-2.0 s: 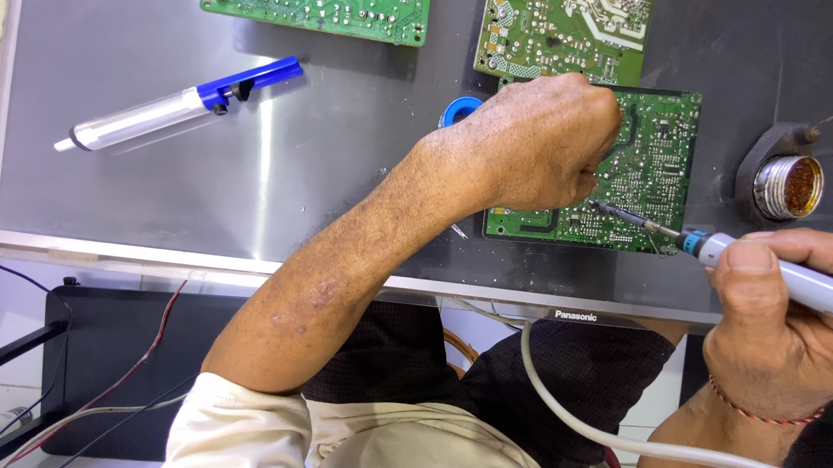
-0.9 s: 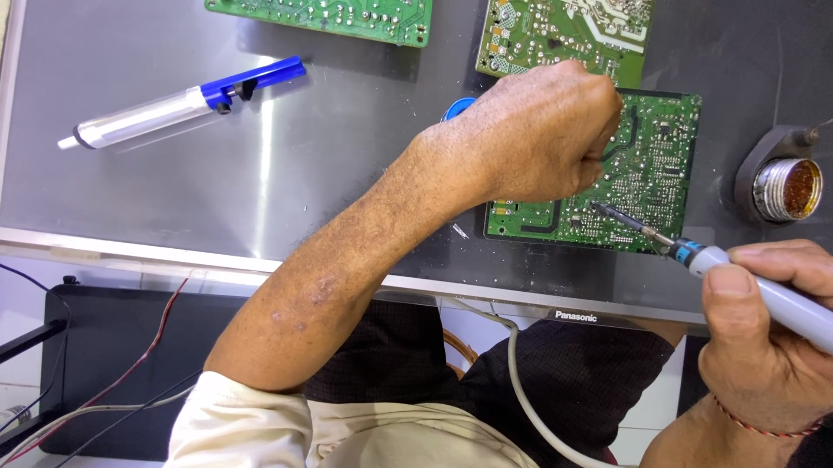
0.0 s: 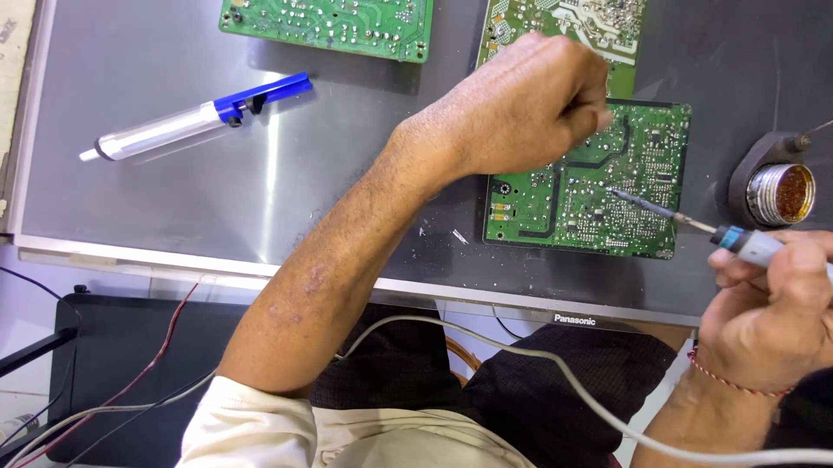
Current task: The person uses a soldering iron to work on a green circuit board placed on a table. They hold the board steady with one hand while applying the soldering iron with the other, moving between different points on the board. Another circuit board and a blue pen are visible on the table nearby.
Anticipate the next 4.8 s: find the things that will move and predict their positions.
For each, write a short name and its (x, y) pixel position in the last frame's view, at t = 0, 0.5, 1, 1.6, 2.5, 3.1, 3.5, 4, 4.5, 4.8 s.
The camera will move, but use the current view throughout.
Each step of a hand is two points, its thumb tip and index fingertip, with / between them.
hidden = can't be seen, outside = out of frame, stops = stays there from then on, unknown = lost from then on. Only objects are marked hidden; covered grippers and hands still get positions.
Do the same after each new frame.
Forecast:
soldering iron with grey-blue handle: (742, 243) (710, 232) (716, 243) (709, 241) (707, 240) (706, 240) (705, 239) (714, 238) (697, 231) (697, 231)
left hand: (593, 113)/(564, 130) (551, 142)/(540, 158) (556, 152)/(541, 164) (553, 144)/(541, 162) (548, 144)/(536, 157) (549, 147)/(537, 157) stops
right hand: (792, 250)/(769, 256) (758, 236)/(760, 235) (766, 251)/(765, 244) (754, 247)/(757, 243) (749, 244)/(750, 240) (750, 242)/(754, 240) (750, 240)/(752, 239) (759, 244)/(762, 240) (738, 230)/(743, 230) (737, 231)/(745, 231)

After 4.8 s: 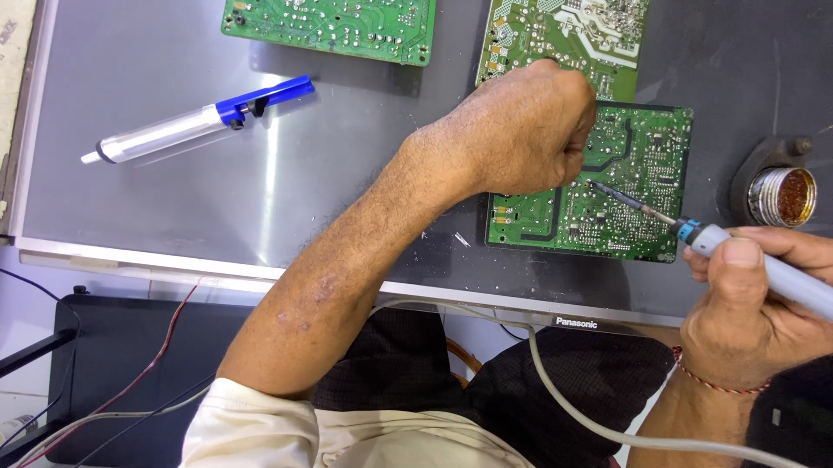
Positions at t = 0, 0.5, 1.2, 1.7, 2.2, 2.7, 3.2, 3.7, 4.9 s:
soldering iron with grey-blue handle: (699, 235) (697, 236) (694, 237) (698, 239) (696, 239) (753, 232) (736, 214) (717, 140) (708, 149)
thin solder wire: hidden hidden hidden hidden hidden hidden (566, 87) (546, 75) (588, 124)
left hand: (551, 145)/(546, 162) (553, 149)/(543, 163) (548, 150)/(537, 155) (549, 144)/(543, 156) (551, 136)/(542, 147) (619, 31)/(589, 51) (573, 92)/(578, 110) (545, 98)/(555, 113) (544, 116)/(553, 137)
right hand: (739, 236)/(747, 236) (735, 238)/(743, 238) (732, 238)/(744, 240) (734, 239)/(744, 241) (733, 242)/(746, 242) (803, 246)/(769, 249) (802, 210)/(751, 238) (779, 114)/(760, 146) (762, 128)/(753, 156)

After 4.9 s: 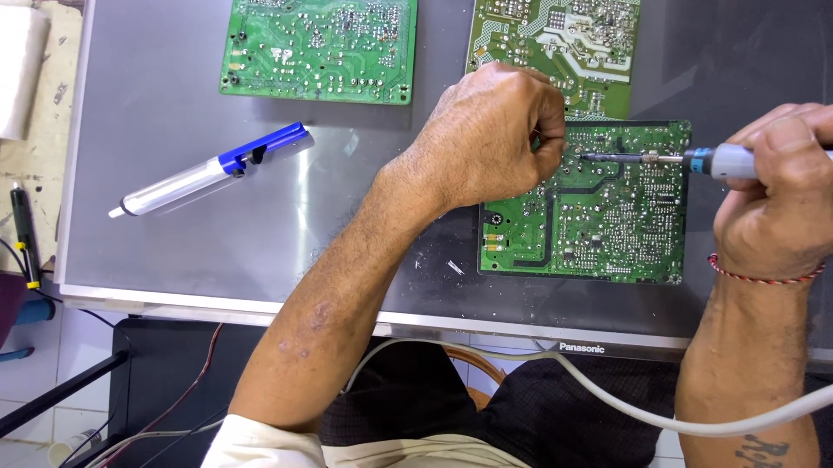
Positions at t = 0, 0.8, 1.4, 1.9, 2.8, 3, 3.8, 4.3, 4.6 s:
soldering iron with grey-blue handle: (715, 161) (720, 163) (720, 165) (720, 164) (728, 164) stops
thin solder wire: (570, 151) (571, 152) (572, 153) (573, 153) hidden hidden (567, 139) (568, 137) (542, 129)
left hand: (526, 145)/(536, 166) (532, 147)/(537, 164) (535, 145)/(538, 164) (535, 147)/(541, 164) (530, 140)/(540, 156) (533, 140)/(539, 156) (564, 127)/(546, 143) (548, 128)/(546, 142) (533, 137)/(538, 153)
right hand: (772, 137)/(766, 167) (776, 137)/(767, 185) (776, 136)/(767, 188) (779, 143)/(765, 176) (785, 133)/(767, 159) (781, 134)/(765, 165) (787, 139)/(772, 168) (794, 139)/(771, 160) (791, 136)/(766, 160)

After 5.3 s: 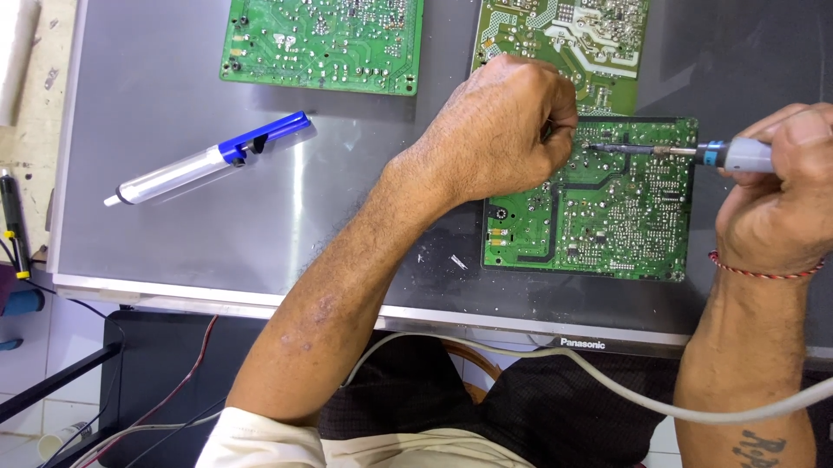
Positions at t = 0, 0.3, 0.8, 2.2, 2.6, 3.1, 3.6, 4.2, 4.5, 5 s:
soldering iron with grey-blue handle: (726, 155) (726, 155) (726, 156) (728, 158) (729, 158) (728, 157) (728, 157) (731, 157) (733, 159) (744, 153)
left hand: (544, 134)/(544, 150) (548, 132)/(552, 146) (546, 135)/(550, 148) (542, 135)/(543, 149) (546, 135)/(549, 148) (545, 136)/(543, 151) (543, 129)/(554, 139) (542, 129)/(551, 140) (542, 111)/(559, 124) (536, 75)/(537, 85)
right hand: (786, 131)/(767, 158) (787, 136)/(767, 165) (784, 138)/(767, 162) (786, 140)/(770, 167) (787, 141)/(775, 166) (785, 140)/(772, 166) (786, 140)/(773, 170) (792, 136)/(768, 155) (796, 134)/(770, 152) (810, 134)/(784, 146)

